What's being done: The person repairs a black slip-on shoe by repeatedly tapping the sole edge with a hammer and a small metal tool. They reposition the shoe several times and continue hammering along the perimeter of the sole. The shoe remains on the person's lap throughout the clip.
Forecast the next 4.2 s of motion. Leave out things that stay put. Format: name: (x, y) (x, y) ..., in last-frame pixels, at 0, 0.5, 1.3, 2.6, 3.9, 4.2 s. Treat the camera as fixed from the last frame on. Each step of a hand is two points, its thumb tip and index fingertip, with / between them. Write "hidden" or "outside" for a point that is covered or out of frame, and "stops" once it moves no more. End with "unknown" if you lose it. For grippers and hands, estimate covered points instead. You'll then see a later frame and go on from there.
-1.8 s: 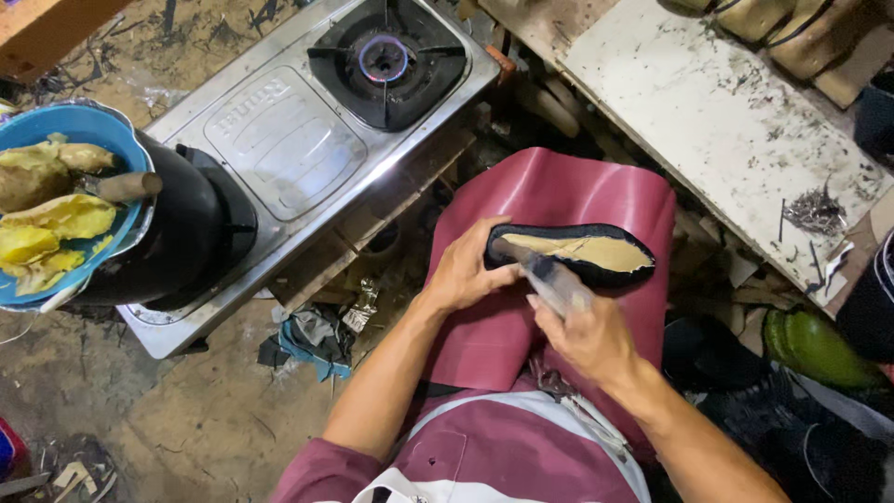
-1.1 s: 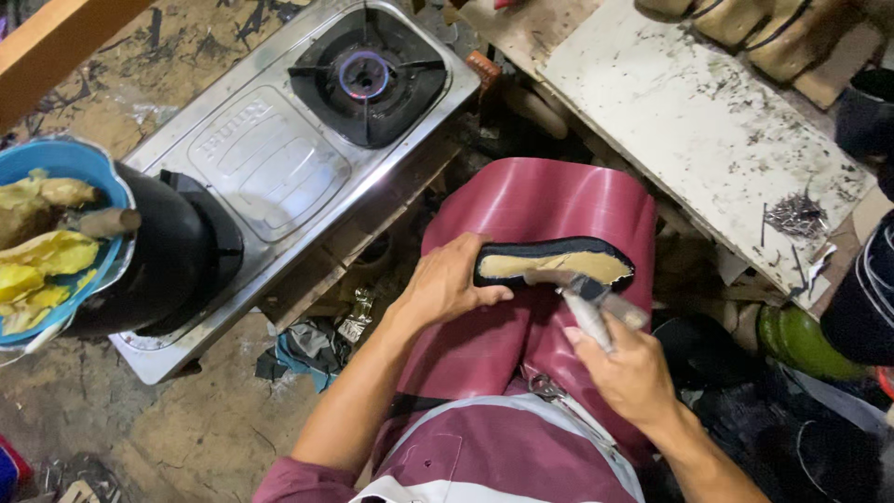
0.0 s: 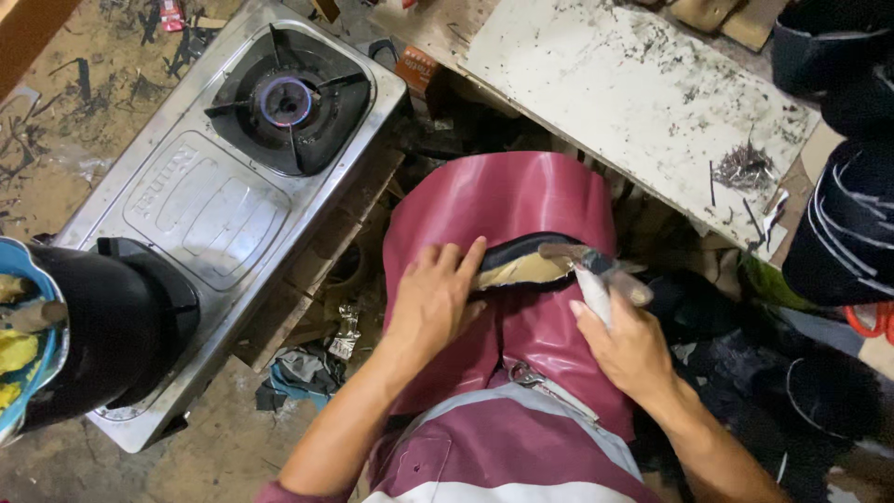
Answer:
black slip-on shoe on a last: (520, 265) (512, 263) (523, 267) (525, 337) (533, 260) (512, 268)
hammer with white handle: (594, 291) (584, 320) (654, 297) (639, 145) (648, 137) (648, 137)
left hand: (477, 309)/(475, 241) (477, 307)/(451, 263) (503, 302)/(509, 227) (506, 359)/(509, 304) (468, 233)/(481, 200) (457, 181)/(508, 167)
right hand: (575, 319)/(584, 304) (558, 328)/(564, 303) (623, 311)/(620, 299) (631, 186)/(647, 145) (541, 341)/(570, 265) (519, 364)/(547, 281)

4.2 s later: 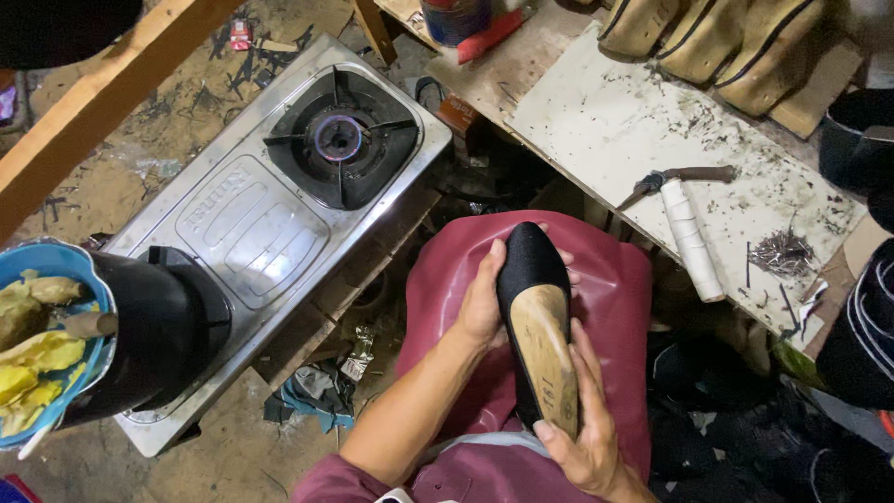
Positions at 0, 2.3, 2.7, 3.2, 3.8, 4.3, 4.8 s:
wooden shoe last: hidden outside (535, 243) (496, 275) (384, 118) (259, 98) (371, 115)
left hand: (494, 239)/(545, 228) (531, 290)/(538, 274) (452, 253)/(456, 200) (448, 244)/(464, 229) (501, 286)/(502, 259) (492, 279)/(496, 262) (501, 273)/(501, 248)
right hand: (537, 428)/(574, 348) outside (661, 228)/(634, 220) (553, 315)/(561, 274) (423, 140)/(438, 121) (285, 93)/(295, 79) (421, 123)/(429, 103)

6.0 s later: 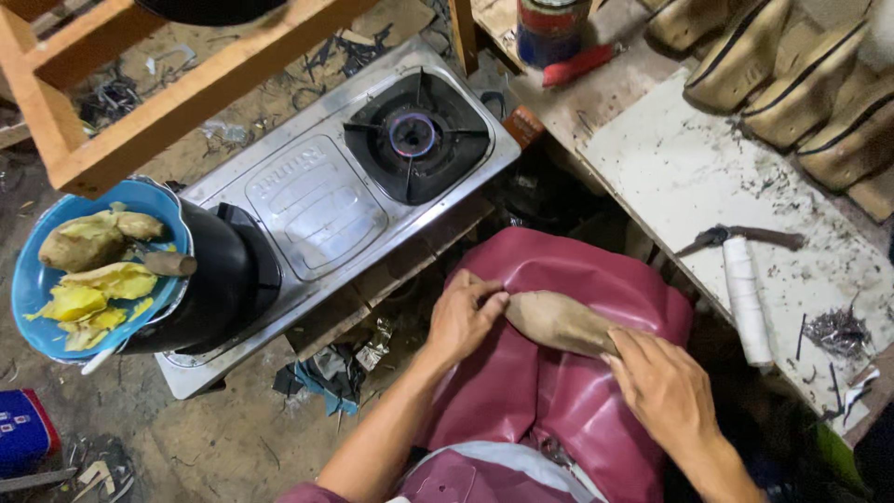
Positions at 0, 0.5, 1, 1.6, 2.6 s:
wooden shoe last: (564, 323) (577, 336) (602, 360) (602, 360) (591, 370)
black fabric shoe upper: hidden hidden (424, 106) (548, 334) (560, 340)
right hand: (612, 362)/(619, 329) (634, 381)/(633, 354) (694, 401)/(709, 380) (637, 452)/(643, 433) (657, 421)/(670, 387)

